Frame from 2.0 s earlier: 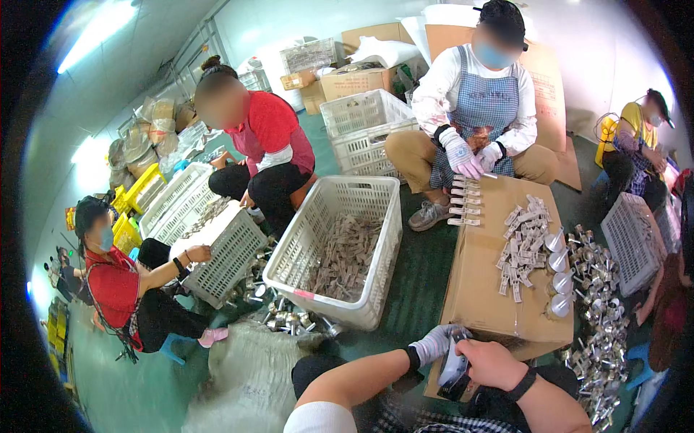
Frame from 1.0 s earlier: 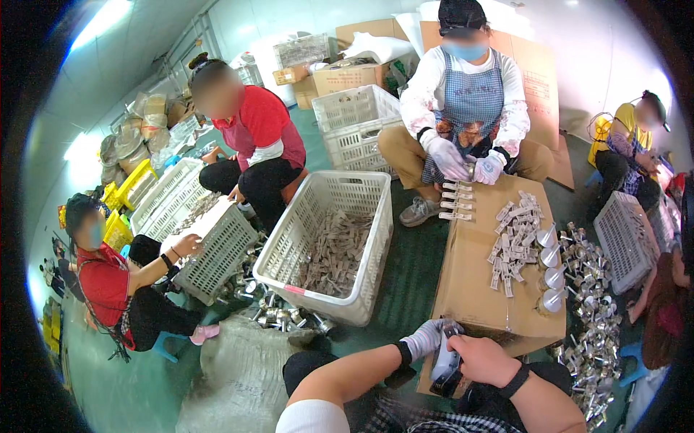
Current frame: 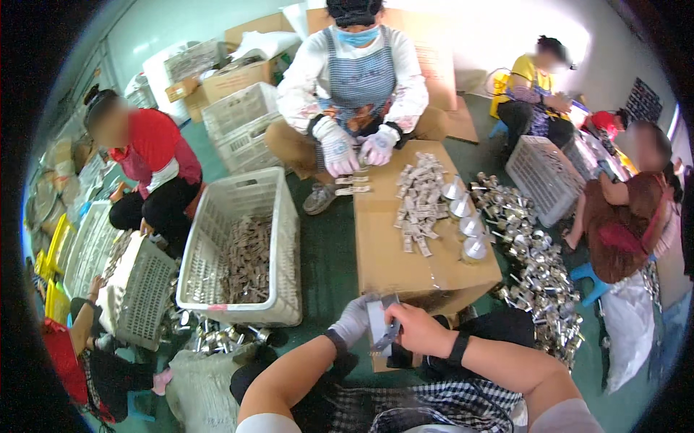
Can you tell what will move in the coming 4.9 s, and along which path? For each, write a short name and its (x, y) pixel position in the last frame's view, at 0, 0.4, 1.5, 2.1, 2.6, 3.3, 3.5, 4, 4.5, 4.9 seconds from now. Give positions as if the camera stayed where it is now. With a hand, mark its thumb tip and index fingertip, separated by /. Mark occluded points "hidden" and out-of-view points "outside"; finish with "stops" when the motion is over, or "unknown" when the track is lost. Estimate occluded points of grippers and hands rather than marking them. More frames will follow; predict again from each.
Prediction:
white tape roll: (376, 323) (376, 323) (376, 327) (376, 328) (377, 337) stops
serrated metal tape cutter: (389, 325) (402, 328) (398, 344) (396, 344) (397, 352) stops
left hand: (370, 302)/(380, 302) (373, 295)/(383, 297) (375, 303)/(380, 300) (378, 309)/(380, 301) (377, 313)/(386, 311) (381, 320)/(386, 312) (385, 320)/(388, 312) (375, 311)/(383, 310) (385, 327)/(387, 315) (384, 328)/(385, 317)
right hand: (397, 339)/(391, 325) (384, 341)/(400, 333) (380, 355)/(397, 349) (377, 360)/(394, 352) (378, 368)/(398, 360) (378, 368)/(395, 361) (378, 365)/(398, 357) (377, 366)/(394, 359) stops

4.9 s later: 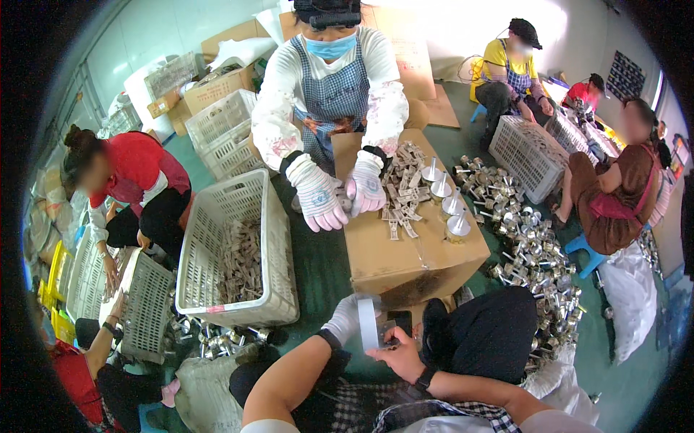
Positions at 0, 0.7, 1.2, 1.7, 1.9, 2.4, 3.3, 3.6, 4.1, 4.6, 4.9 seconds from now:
white tape roll: (368, 325) (381, 343) (399, 340) (401, 338) (397, 338) (399, 336) (406, 346) (390, 329) (314, 254) (346, 237) (344, 235)
serrated metal tape cutter: (388, 337) (403, 354) (396, 279) (386, 282) (385, 280) (390, 280) (443, 234) (427, 247) (394, 273) hidden hidden
left hand: (377, 314)/(377, 304) (384, 321)/(389, 314) (394, 333)/(397, 317) (395, 329)/(395, 315) (389, 328)/(390, 316) (391, 328)/(392, 315) (405, 345)/(404, 325) (396, 320)/(392, 305) (293, 232)/(301, 224) (327, 218)/(328, 213) (316, 221)/(322, 214)
right hand: (372, 354)/(388, 345) (387, 375)/(401, 358) (385, 292)/(398, 291) (375, 295)/(386, 296) (377, 296)/(387, 294) (383, 294)/(389, 294) (435, 251)/(441, 246) (425, 264)/(426, 249) (400, 288)/(398, 273) (383, 329)/(388, 319) (386, 329)/(386, 319)

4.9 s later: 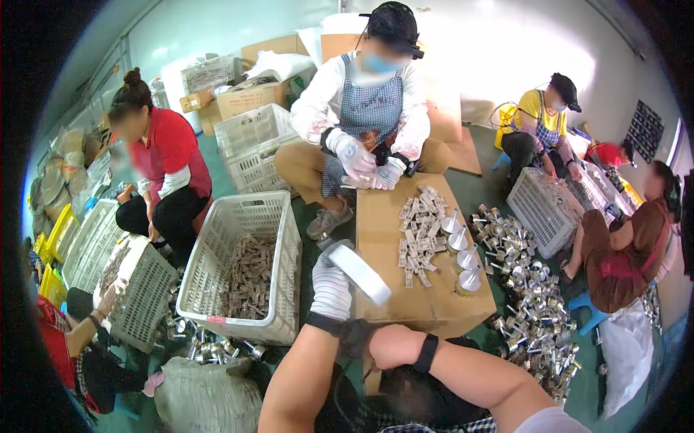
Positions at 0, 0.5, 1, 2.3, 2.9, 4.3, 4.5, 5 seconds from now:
white tape roll: (358, 273) (366, 279) (370, 277) (373, 267) (374, 267) (385, 267) stops
serrated metal tape cutter: hidden hidden (384, 340) (395, 331) (394, 331) (438, 279) (430, 264) (400, 280)
left hand: (332, 254)/(340, 249) (355, 258)/(354, 252) (359, 257)/(355, 250) (356, 254)/(355, 240) (353, 252)/(355, 239) (368, 245)/(377, 243) (366, 249)/(371, 244) (374, 242)/(385, 243)
right hand: (383, 369)/(385, 360) (388, 363)/(391, 350) (394, 351)/(396, 341) (402, 350)/(399, 332) (403, 349)/(403, 332) (434, 294)/(436, 281) (412, 285)/(426, 271) (390, 296)/(402, 279)

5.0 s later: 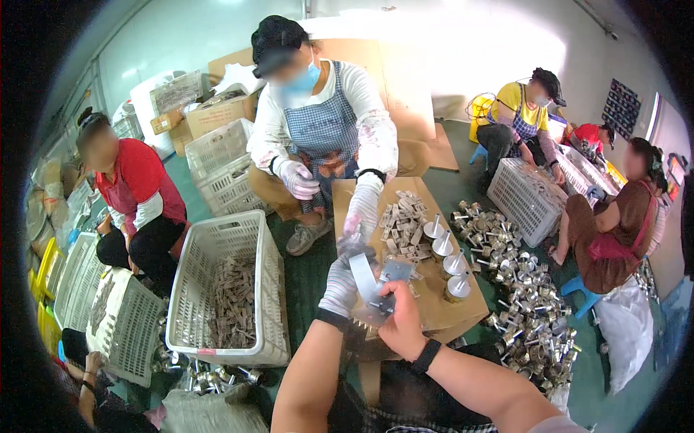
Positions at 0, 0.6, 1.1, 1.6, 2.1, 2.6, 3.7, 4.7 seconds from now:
white tape roll: (364, 281) (349, 302) (353, 381) (358, 375) (363, 369) (366, 372) (366, 377) (389, 355)
serrated metal tape cutter: (385, 294) (370, 326) (374, 402) (382, 385) (390, 370) (391, 372) (401, 291) (428, 290)
left hand: (354, 254)/(366, 254) (376, 305)/(372, 290) (357, 347)/(365, 352) (361, 344)/(372, 347) (357, 342)/(369, 344) (360, 341)/(370, 342) (360, 347)/(369, 347) (396, 345)/(393, 331)
right hand: (376, 311)/(387, 294) (355, 343)/(373, 328) (354, 417)/(374, 405) (362, 401)/(382, 393) (367, 388)/(388, 380) (372, 391)/(393, 382) (408, 300)/(404, 292) (430, 308)/(435, 292)

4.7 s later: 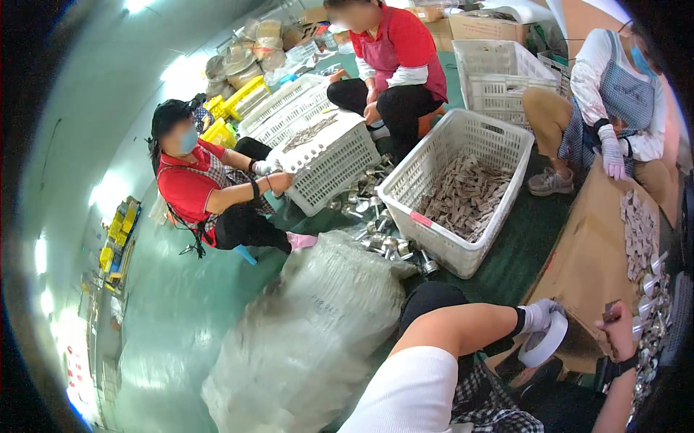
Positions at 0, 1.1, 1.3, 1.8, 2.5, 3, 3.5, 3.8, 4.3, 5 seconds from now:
white tape roll: (544, 340) (543, 340) (545, 340) (542, 341) (542, 341) (542, 342) (541, 342) (541, 342) (542, 341) (529, 338)

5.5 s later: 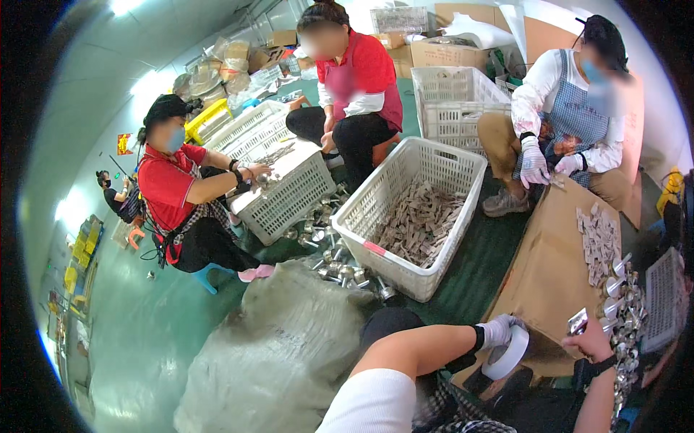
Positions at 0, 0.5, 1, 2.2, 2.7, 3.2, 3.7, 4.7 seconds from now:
white tape roll: (506, 351) (506, 352) (505, 351) (490, 352) (491, 356) (491, 363) (487, 359) (487, 356)
serrated metal tape cutter: (577, 324) (574, 325) (578, 323) (561, 320) (583, 314) (574, 315) (569, 317) (560, 323)
left hand: (517, 348)/(525, 336) (515, 346)/(526, 338) (513, 342)/(521, 337) (503, 330)/(511, 332) (505, 329)/(511, 334) (503, 333)/(511, 337) (498, 330)/(506, 334) (499, 331)/(507, 332)
right hand: (568, 344)/(577, 326) (568, 344)/(577, 328) (569, 338)/(578, 324) (555, 338)/(562, 325) (572, 334)/(576, 330) (567, 338)/(566, 333) (565, 337)/(562, 332) (560, 341)/(559, 335)

